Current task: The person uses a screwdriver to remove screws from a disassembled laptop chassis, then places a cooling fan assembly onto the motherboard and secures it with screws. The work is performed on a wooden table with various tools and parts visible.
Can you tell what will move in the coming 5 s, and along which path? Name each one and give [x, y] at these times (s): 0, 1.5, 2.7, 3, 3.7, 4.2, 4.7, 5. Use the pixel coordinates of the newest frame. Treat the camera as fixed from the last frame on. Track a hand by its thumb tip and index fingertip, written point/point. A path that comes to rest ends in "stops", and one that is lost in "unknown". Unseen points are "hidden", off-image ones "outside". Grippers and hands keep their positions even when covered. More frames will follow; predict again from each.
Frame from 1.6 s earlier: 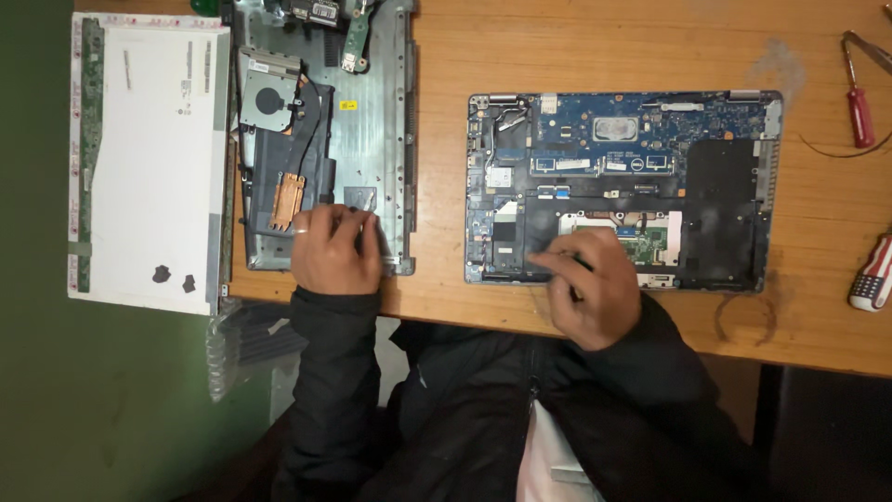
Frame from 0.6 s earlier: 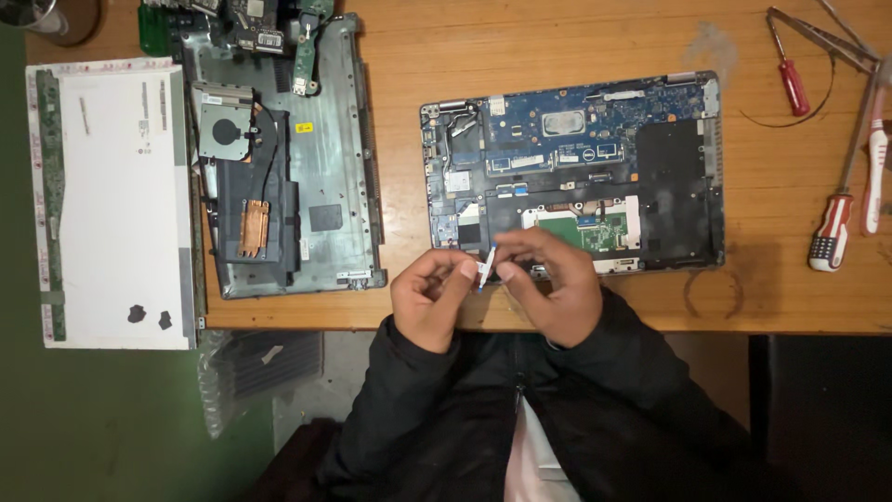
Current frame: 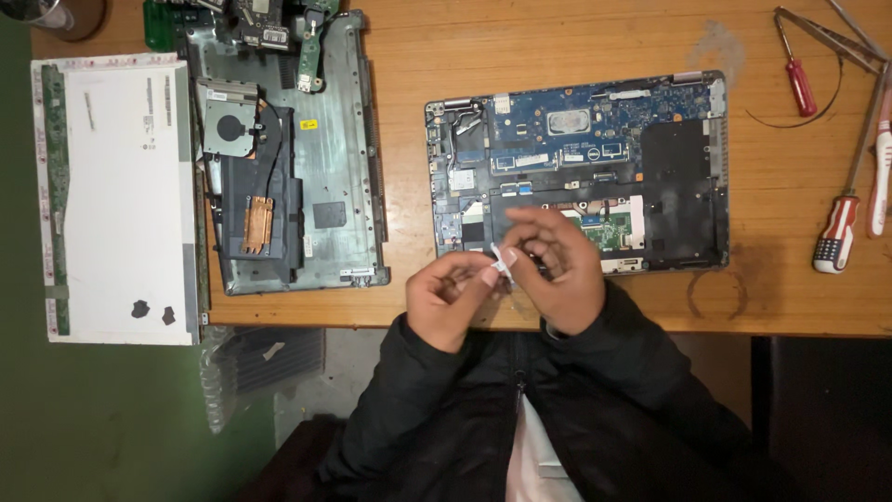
small white ribbon cable: [500, 262] [474, 282] [458, 257] [457, 258] [452, 253] [451, 258] stops
left hand: [490, 277]/[494, 266] [471, 285]/[448, 247] [438, 285]/[437, 271] [431, 295]/[448, 273] [430, 286]/[430, 273] [427, 282]/[427, 271] [437, 273]/[442, 260] [437, 274]/[443, 263]
right hand: [508, 258]/[508, 215] [492, 287]/[486, 274] [467, 254]/[466, 248] [468, 253]/[466, 247] [466, 257]/[465, 252] [465, 262]/[465, 259] stops

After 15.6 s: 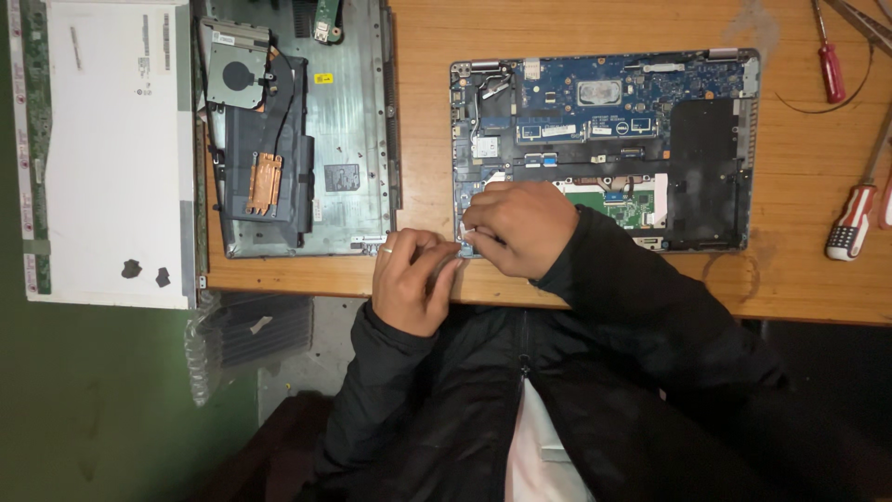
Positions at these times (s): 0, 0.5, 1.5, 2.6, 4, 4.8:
left hand: [455, 263]/[454, 245] [455, 262]/[454, 245] [456, 261]/[453, 244] [459, 260]/[457, 244] [460, 246]/[452, 245] [455, 241]/[450, 230]
right hand: [472, 240]/[475, 234] [472, 242]/[476, 238] [463, 242]/[472, 231] [475, 236]/[476, 230] [475, 242]/[475, 233] [467, 225]/[470, 202]

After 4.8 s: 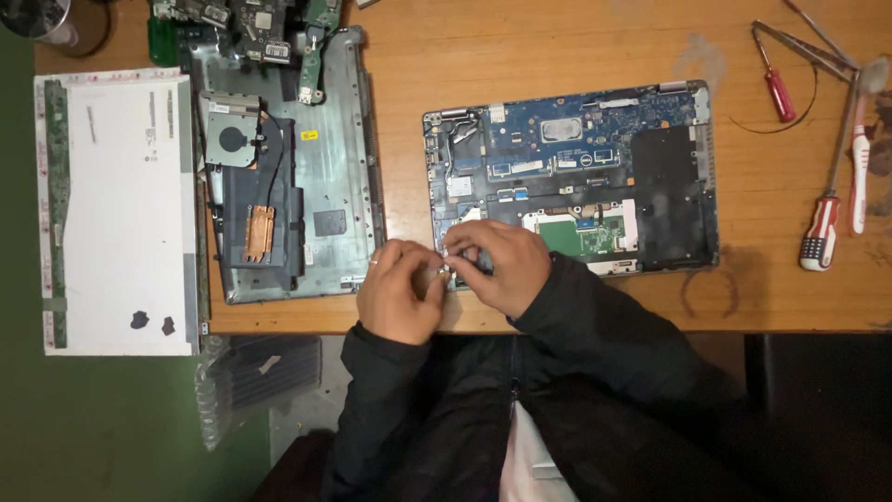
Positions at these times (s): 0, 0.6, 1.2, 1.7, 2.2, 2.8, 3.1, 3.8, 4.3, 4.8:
left hand: [441, 276]/[435, 266] [438, 271]/[432, 264] [440, 272]/[437, 263] [441, 274]/[440, 263] [441, 273]/[437, 263] [440, 236]/[441, 229] [439, 240]/[441, 229] [423, 248]/[419, 239] [444, 277]/[437, 265] [444, 274]/[439, 264]
right hand: [449, 260]/[450, 239] [452, 266]/[444, 257] [458, 275]/[445, 257] [459, 279]/[449, 261] [461, 276]/[448, 259] [461, 270]/[448, 256] [462, 272]/[451, 259] [459, 271]/[446, 256] stops

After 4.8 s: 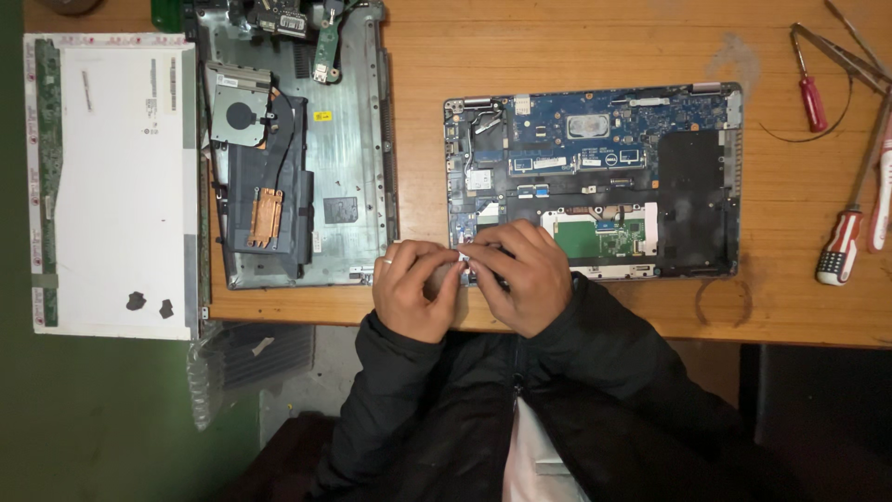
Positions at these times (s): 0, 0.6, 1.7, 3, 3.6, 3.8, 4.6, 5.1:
metal pry tool: [854, 33] [854, 33] [854, 33] [854, 33] [854, 33] [835, 71] [834, 95] hidden
left hand: [458, 267]/[454, 256] [454, 263]/[448, 249] [462, 258]/[458, 231] [454, 256]/[446, 235] stops
right hand: [474, 264]/[464, 245] [474, 264]/[462, 245] [831, 191]/[836, 195] [877, 61]/outside [790, 93]/[808, 107] [786, 115]/[808, 124] [785, 139]/[821, 145] outside

